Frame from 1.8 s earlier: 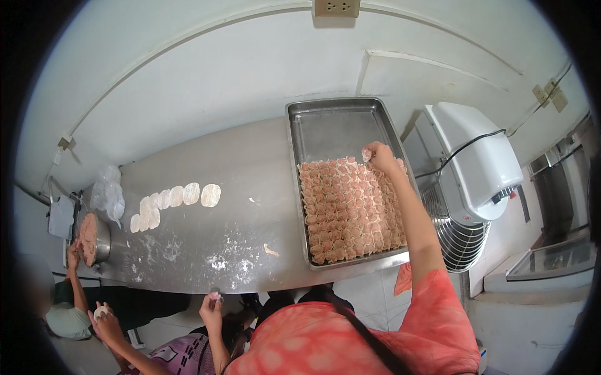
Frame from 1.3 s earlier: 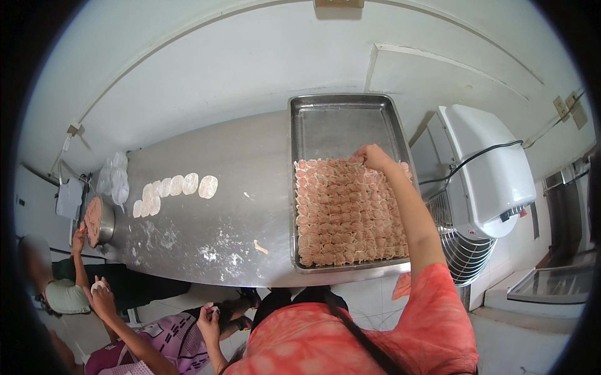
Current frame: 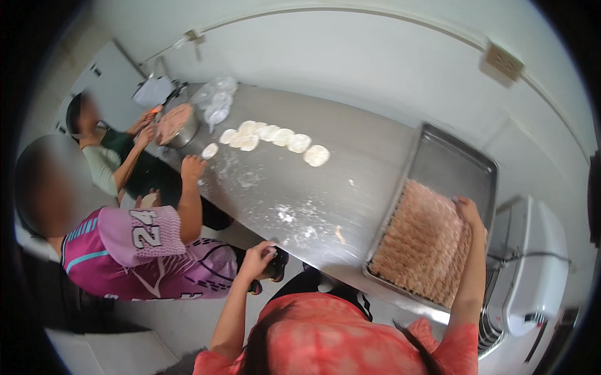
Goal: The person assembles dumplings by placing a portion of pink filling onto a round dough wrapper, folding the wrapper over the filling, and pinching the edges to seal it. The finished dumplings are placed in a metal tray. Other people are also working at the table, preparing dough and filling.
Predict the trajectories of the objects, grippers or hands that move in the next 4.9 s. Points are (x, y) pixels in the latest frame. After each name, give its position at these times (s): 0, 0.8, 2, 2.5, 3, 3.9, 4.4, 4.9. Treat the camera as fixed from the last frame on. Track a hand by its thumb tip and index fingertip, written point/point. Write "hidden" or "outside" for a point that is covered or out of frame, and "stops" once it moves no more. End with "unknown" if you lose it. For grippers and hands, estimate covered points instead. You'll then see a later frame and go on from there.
left hand: (272, 255)/(273, 244) (255, 196)/(250, 187) (261, 194)/(257, 186) (261, 193)/(257, 186) (260, 193)/(256, 185) (261, 193)/(256, 186) (261, 170)/(259, 163) (225, 151)/(222, 151)
right hand: (460, 204)/(456, 199) (353, 209)/(354, 195) (355, 208)/(355, 194) (354, 208)/(354, 194) (354, 208)/(354, 194) (355, 208)/(355, 194) (355, 209)/(356, 196) (357, 213)/(357, 199)

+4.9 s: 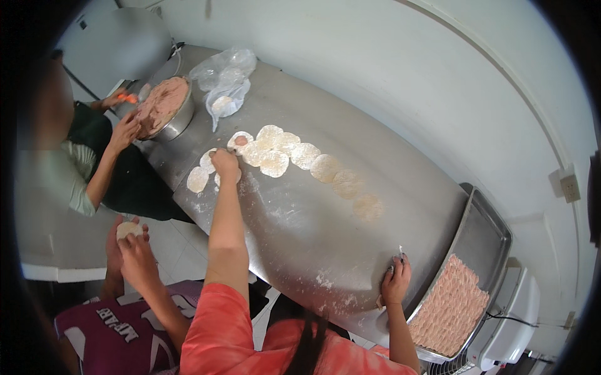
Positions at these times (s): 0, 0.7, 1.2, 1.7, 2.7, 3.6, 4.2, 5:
dumpling wrapper with pink filling: (240, 142) (260, 146) (365, 278) (361, 288) (364, 290) (363, 299) stops
left hand: (230, 152)/(226, 151) (244, 145)/(255, 141) (354, 269)/(359, 265) (349, 283)/(355, 277) (353, 291)/(355, 285) (358, 301)/(357, 294) (358, 299)/(362, 289) (363, 302)/(365, 293)
right hand: (393, 272)/(396, 258) (393, 270)/(397, 257) (381, 283)/(378, 279) (370, 295)/(372, 286) (372, 297)/(373, 289) (370, 302)/(371, 292) stops

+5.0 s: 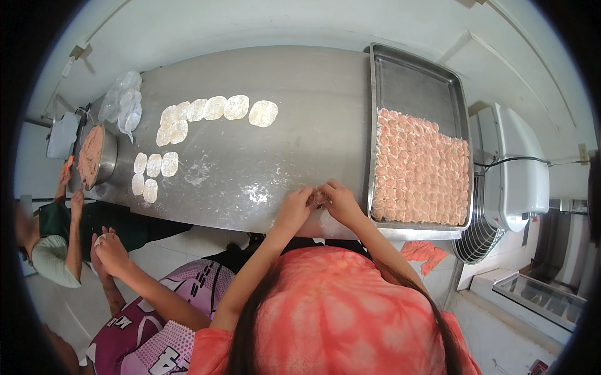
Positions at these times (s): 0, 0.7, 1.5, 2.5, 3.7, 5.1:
dumpling wrapper with pink filling: (318, 198) (320, 195) (322, 195) (314, 193) (374, 146) (437, 127)
left hand: (318, 203)/(314, 194) (317, 201)/(314, 192) (319, 198)/(317, 190) (312, 202)/(311, 187) (293, 206)/(291, 193) (296, 232)/(289, 218)
right hand: (325, 200)/(320, 189) (325, 197)/(321, 186) (326, 198)/(324, 184) (321, 193)/(315, 183) (378, 155)/(377, 141) (438, 129)/(433, 126)

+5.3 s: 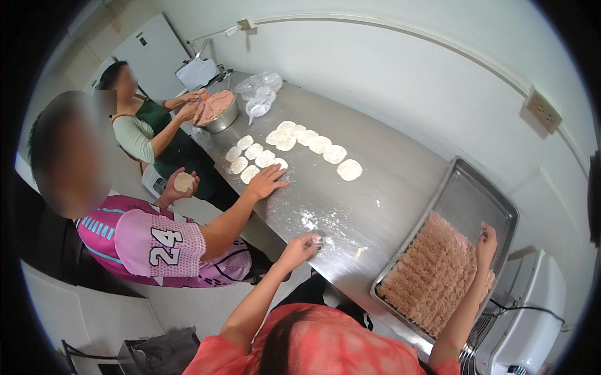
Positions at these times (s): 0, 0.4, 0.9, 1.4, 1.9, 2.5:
left hand: (316, 249)/(316, 237) (308, 192)/(308, 183) (307, 184)/(309, 177) (312, 203)/(314, 197) (314, 208)/(312, 205) (319, 216)/(316, 208)
right hand: (481, 238)/(482, 225) (390, 227)/(388, 214) (378, 230)/(380, 217) (376, 224)/(379, 213) stops

